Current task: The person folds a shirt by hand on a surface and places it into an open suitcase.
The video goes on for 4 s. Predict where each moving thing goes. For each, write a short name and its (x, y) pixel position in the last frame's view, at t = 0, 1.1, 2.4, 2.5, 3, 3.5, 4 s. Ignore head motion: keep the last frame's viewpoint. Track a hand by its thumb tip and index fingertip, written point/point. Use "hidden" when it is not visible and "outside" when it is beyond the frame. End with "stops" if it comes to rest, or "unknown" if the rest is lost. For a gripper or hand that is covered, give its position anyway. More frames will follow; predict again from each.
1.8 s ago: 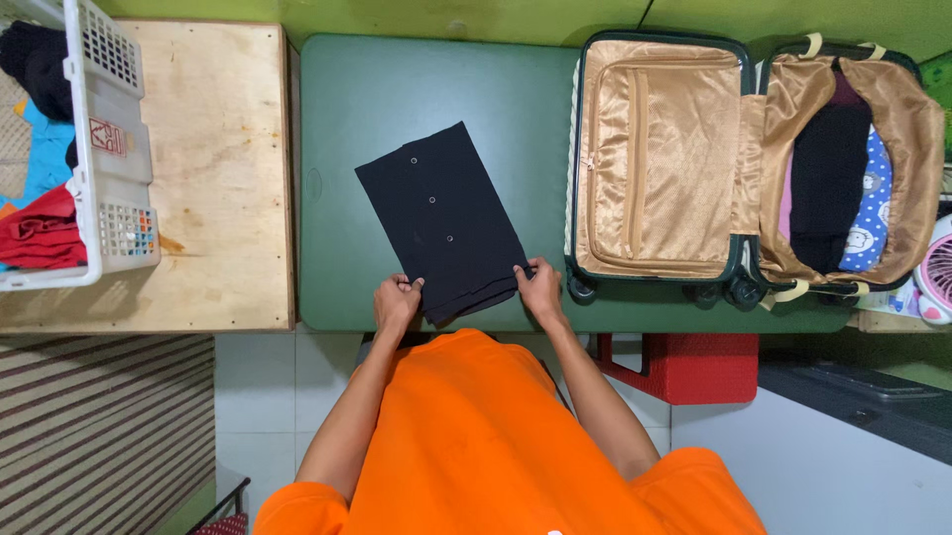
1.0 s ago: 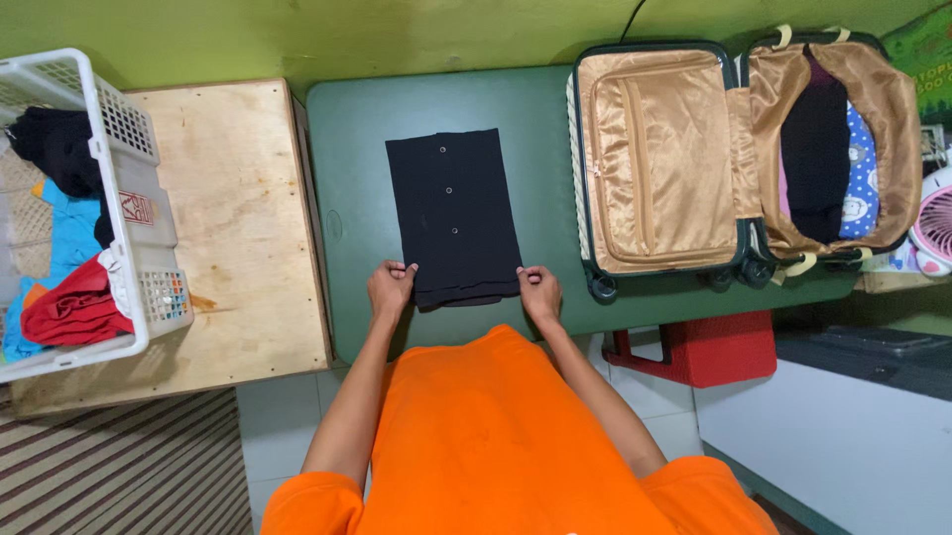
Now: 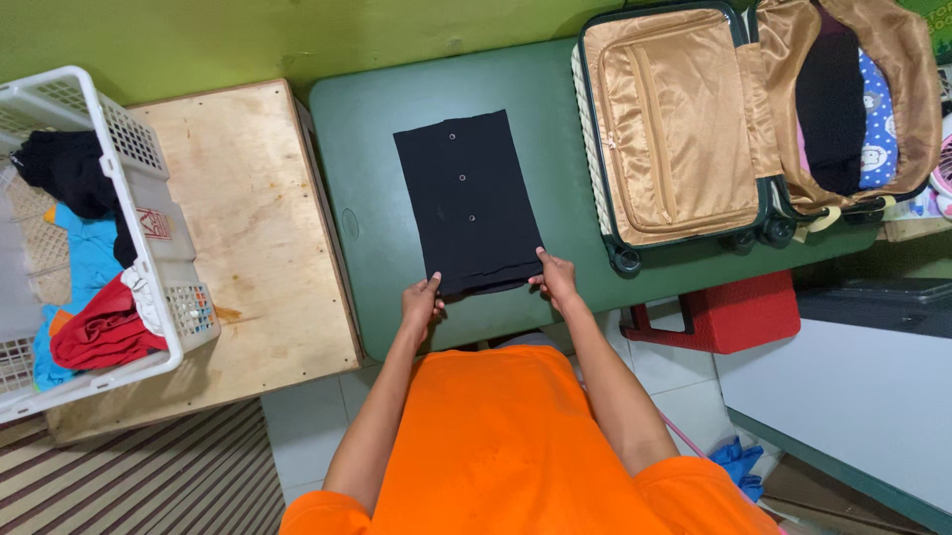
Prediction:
black button-up shirt: (469, 205) (480, 209) (492, 228) (493, 228) (490, 223) (488, 222) (484, 215)
left hand: (438, 273)/(438, 279) (452, 273)/(433, 280) (452, 248)/(444, 256) (452, 240)/(443, 248) (439, 200)/(435, 208) (432, 165)/(432, 174) (423, 157)/(428, 163)
right hand: (540, 249)/(538, 255) (544, 254)/(556, 253) (552, 237)/(551, 242) (549, 229)/(548, 235) (538, 191)/(534, 197) (529, 165)/(531, 176) (524, 141)/(526, 143)

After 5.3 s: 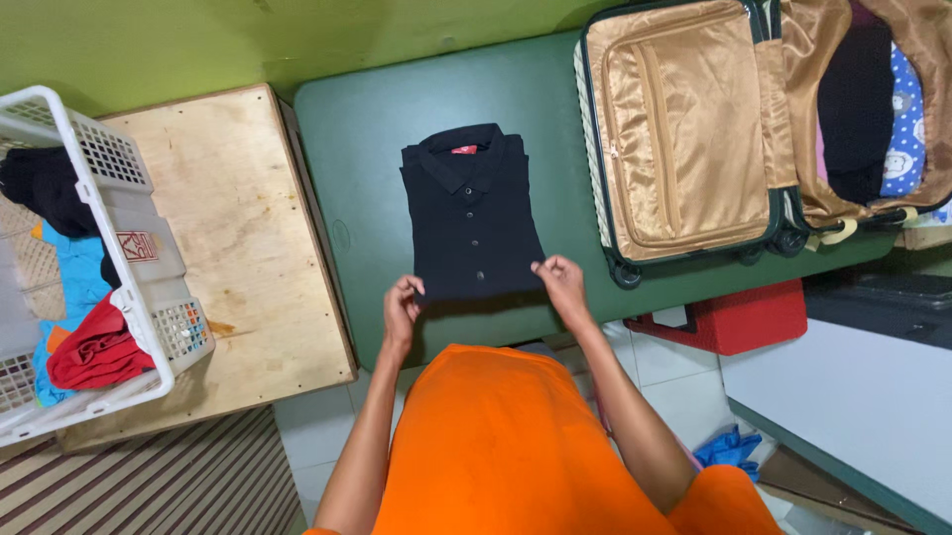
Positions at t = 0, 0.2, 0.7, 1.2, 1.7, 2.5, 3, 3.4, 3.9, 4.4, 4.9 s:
black button-up shirt: (472, 217) (472, 232) (474, 236) (470, 238) (471, 234) (482, 265) stops
left hand: (403, 284)/(416, 291) (436, 304)/(431, 321) (449, 324)/(435, 332) (448, 330)/(436, 339) (448, 331)/(436, 339) (433, 257)/(417, 259) (424, 216)/(411, 212) (426, 213)/(428, 201) (430, 213)/(427, 198) (431, 217)/(415, 193) (445, 223)/(432, 200)
right hand: (535, 264)/(546, 278) (532, 293)/(543, 307) (533, 302)/(543, 310) (531, 308)/(543, 311) (532, 307)/(544, 310) (541, 250)/(546, 250) (536, 213)/(537, 204) (532, 200)/(526, 196) (536, 199)/(529, 193) (532, 203)/(526, 195) (505, 222)/(517, 193)

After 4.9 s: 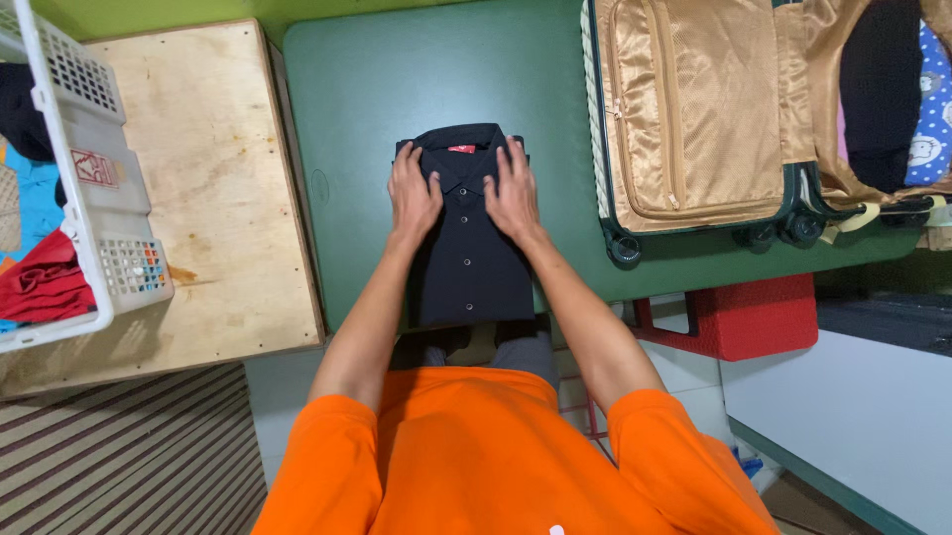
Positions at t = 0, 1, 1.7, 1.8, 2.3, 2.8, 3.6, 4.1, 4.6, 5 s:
black button-up shirt: (467, 226) (460, 220) (460, 220) (460, 220) (459, 220) (461, 220) (537, 193) (677, 174) (806, 176) (889, 153)
left hand: (428, 175)/(415, 149) (435, 164)/(413, 122) (405, 224)/(385, 200) (405, 228)/(387, 211) (401, 227)/(389, 225) (415, 223)/(401, 228) (511, 196)/(487, 175) (664, 167)/(634, 123) (811, 168)/(783, 127) (900, 151)/(880, 100)
right hand: (492, 177)/(506, 147) (474, 171)/(506, 127) (508, 210)/(525, 193) (505, 215)/(523, 202) (513, 211)/(525, 213) (516, 207)/(526, 198) (610, 165)/(609, 146) (770, 132)/(760, 109) (923, 136)/(909, 113) outside

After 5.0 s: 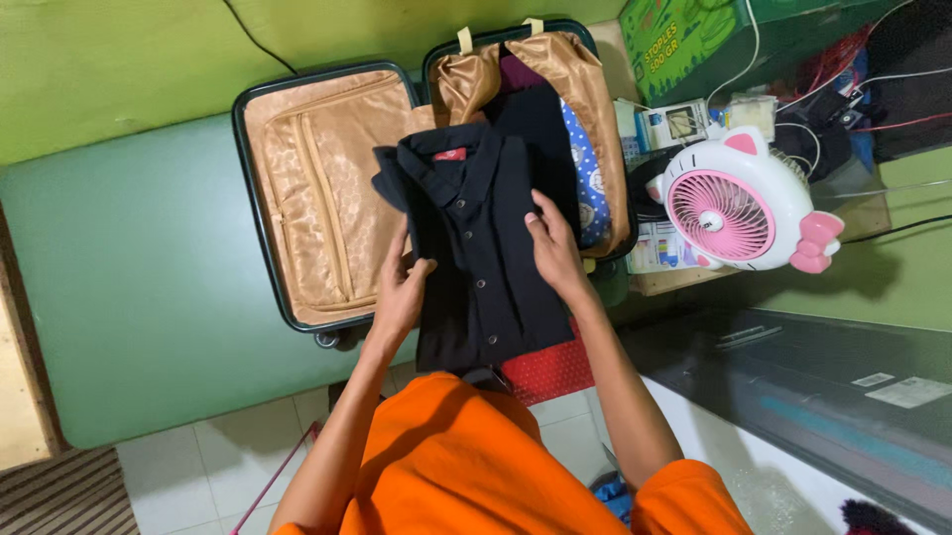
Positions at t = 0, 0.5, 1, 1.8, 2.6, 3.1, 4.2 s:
black button-up shirt: (476, 245) (536, 158) (530, 151) (532, 157) (535, 162) (537, 158) (544, 150)
left hand: (423, 262)/(404, 217) (506, 181)/(492, 131) (491, 176)/(472, 143) (510, 247)/(490, 239) (515, 280)/(493, 273) (524, 284)/(529, 277) (458, 160)/(450, 138)
right hand: (529, 215)/(530, 192) (593, 143)/(596, 120) (587, 136)/(593, 114) (597, 225)/(612, 178) (523, 266)/(518, 245) (530, 258)/(519, 244) (485, 156)/(476, 122)

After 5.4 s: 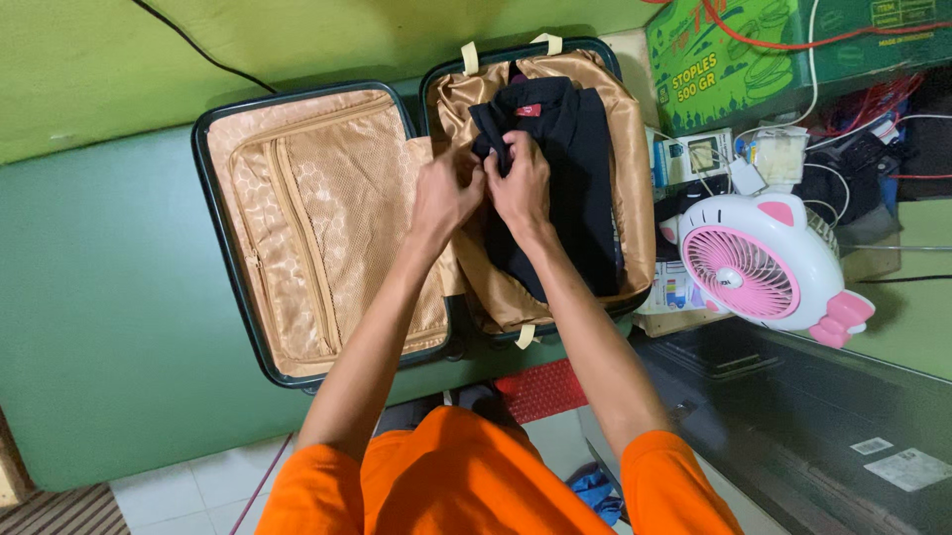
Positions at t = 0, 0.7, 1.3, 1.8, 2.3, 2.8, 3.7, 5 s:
black button-up shirt: (553, 186) (568, 180) (560, 176) (557, 176) (556, 183) (556, 182) (578, 182) (559, 186)
left hand: (479, 174)/(467, 160) (485, 88)/(510, 121) (496, 99)/(489, 100) (502, 121)/(492, 89) (527, 140)/(523, 107) (603, 154)/(606, 118) (618, 149)/(612, 100) (595, 132)/(600, 91)
right hand: (491, 152)/(506, 136) (490, 172)/(503, 149) (471, 138)/(493, 123) (453, 152)/(461, 124) (505, 178)/(514, 167) (616, 172)/(622, 146) (640, 150)/(647, 139) (633, 136)/(637, 114)

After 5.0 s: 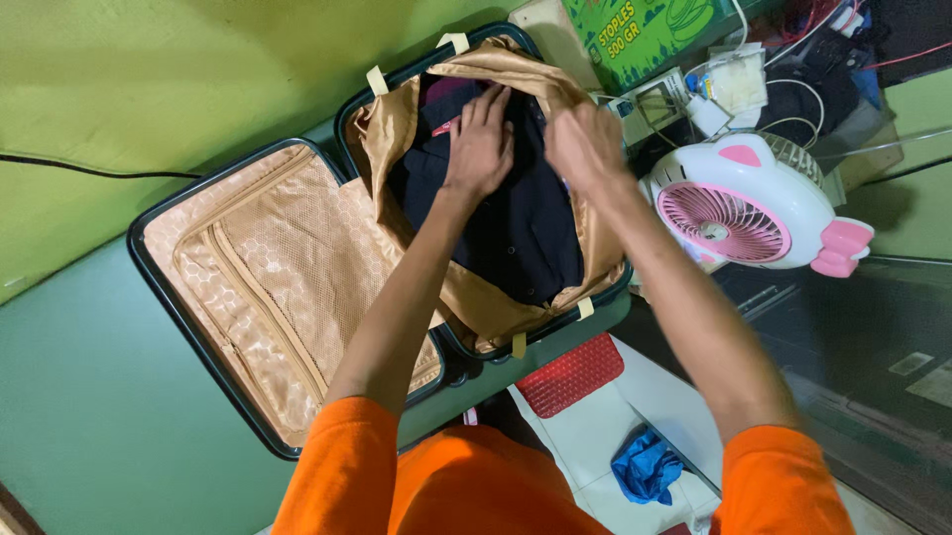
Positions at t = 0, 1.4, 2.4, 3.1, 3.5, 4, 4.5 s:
black button-up shirt: (494, 196) (511, 202) (505, 194) stops
left hand: (511, 132)/(502, 89) (494, 72)/(489, 70) (508, 79)/(504, 67) (529, 74)/(514, 59) (527, 80)/(511, 59) (522, 105)/(472, 95) (492, 134)/(466, 103)
right hand: (549, 125)/(546, 101) (514, 110)/(526, 79) (522, 104)/(522, 70) (530, 101)/(528, 73) (533, 96)/(536, 71) (531, 89)/(537, 70) (531, 103)/(523, 69)

